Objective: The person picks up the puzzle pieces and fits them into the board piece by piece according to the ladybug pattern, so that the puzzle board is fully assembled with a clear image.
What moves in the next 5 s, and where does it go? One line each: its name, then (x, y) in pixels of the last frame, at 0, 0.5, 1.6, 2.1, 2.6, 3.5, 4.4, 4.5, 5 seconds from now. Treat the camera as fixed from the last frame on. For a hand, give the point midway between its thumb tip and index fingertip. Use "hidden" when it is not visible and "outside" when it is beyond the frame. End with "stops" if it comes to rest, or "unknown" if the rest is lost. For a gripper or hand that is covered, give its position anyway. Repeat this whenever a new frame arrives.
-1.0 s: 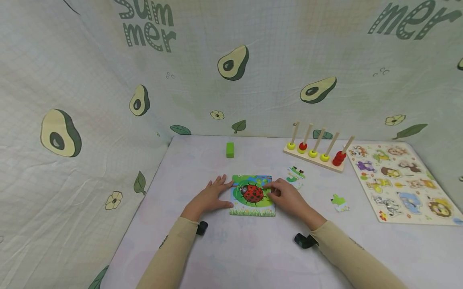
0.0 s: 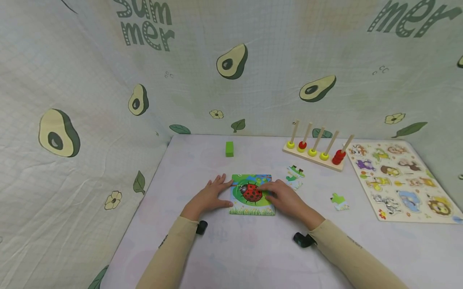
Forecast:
right hand: (263, 196) (263, 196) (263, 196) (263, 196) (271, 193) (295, 188) (299, 185) stops

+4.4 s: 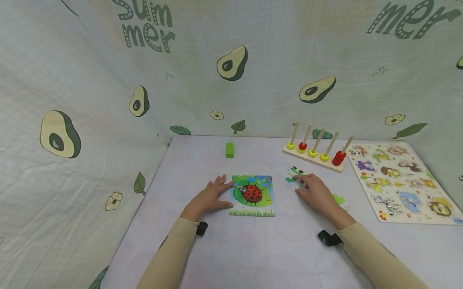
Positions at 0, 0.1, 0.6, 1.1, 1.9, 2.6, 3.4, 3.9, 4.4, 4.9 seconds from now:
dark green and white puzzle piece: (293, 183) (293, 183) (293, 184) (294, 184) (295, 184) (290, 186) (277, 191) (265, 195) (253, 199) (244, 203)
right hand: (299, 185) (299, 185) (299, 185) (298, 185) (301, 183) (296, 186) (282, 191) (269, 195) (256, 199) (247, 204)

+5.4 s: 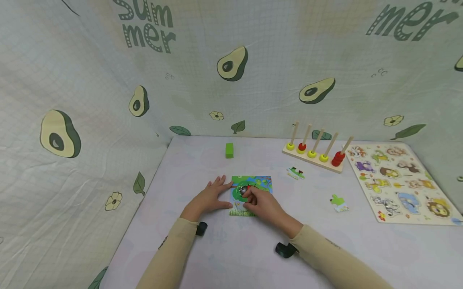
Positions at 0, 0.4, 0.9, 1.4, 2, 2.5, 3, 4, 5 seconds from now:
right hand: (244, 205) (244, 205) (243, 207) (242, 204) (238, 204) (238, 204) (237, 205) (238, 204) (265, 194)

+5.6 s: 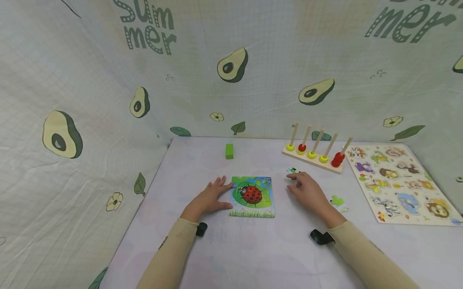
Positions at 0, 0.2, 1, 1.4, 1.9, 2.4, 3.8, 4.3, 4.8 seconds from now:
green and white puzzle piece with dark tabs: (292, 171) (292, 171) (296, 173) (297, 174) (295, 174) (296, 176) (285, 188) (275, 196) (265, 201)
right hand: (291, 184) (297, 180) (301, 175) (300, 175) (300, 174) (302, 175) (291, 188) (282, 195) (271, 201)

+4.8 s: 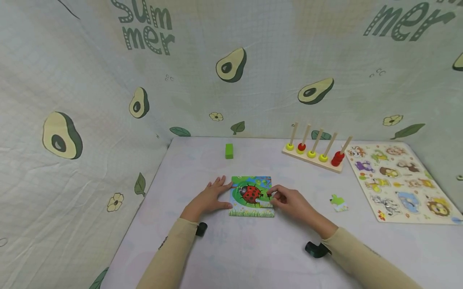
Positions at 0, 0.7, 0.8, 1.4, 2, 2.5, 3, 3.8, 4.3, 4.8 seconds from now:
green and white puzzle piece with dark tabs: (265, 201) (251, 205) stops
right hand: (271, 201) (257, 207) (256, 207) (255, 208) (252, 211) (251, 211) (251, 210) (258, 206) (273, 201) (291, 199)

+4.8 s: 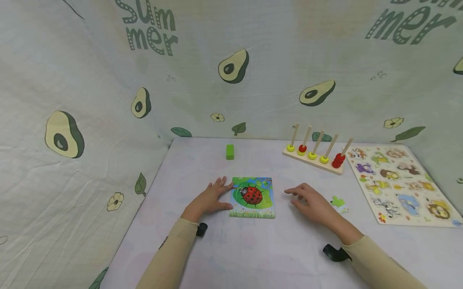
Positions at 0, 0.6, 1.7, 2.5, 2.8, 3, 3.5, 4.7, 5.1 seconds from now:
light green and white puzzle piece: (339, 204) hidden (341, 203) (337, 202) (333, 201) (329, 201) (319, 203) (290, 204) (281, 204)
right hand: (292, 200) (319, 200) (342, 205) (342, 201) (339, 200) (335, 200) (325, 202) (297, 205) (288, 206)

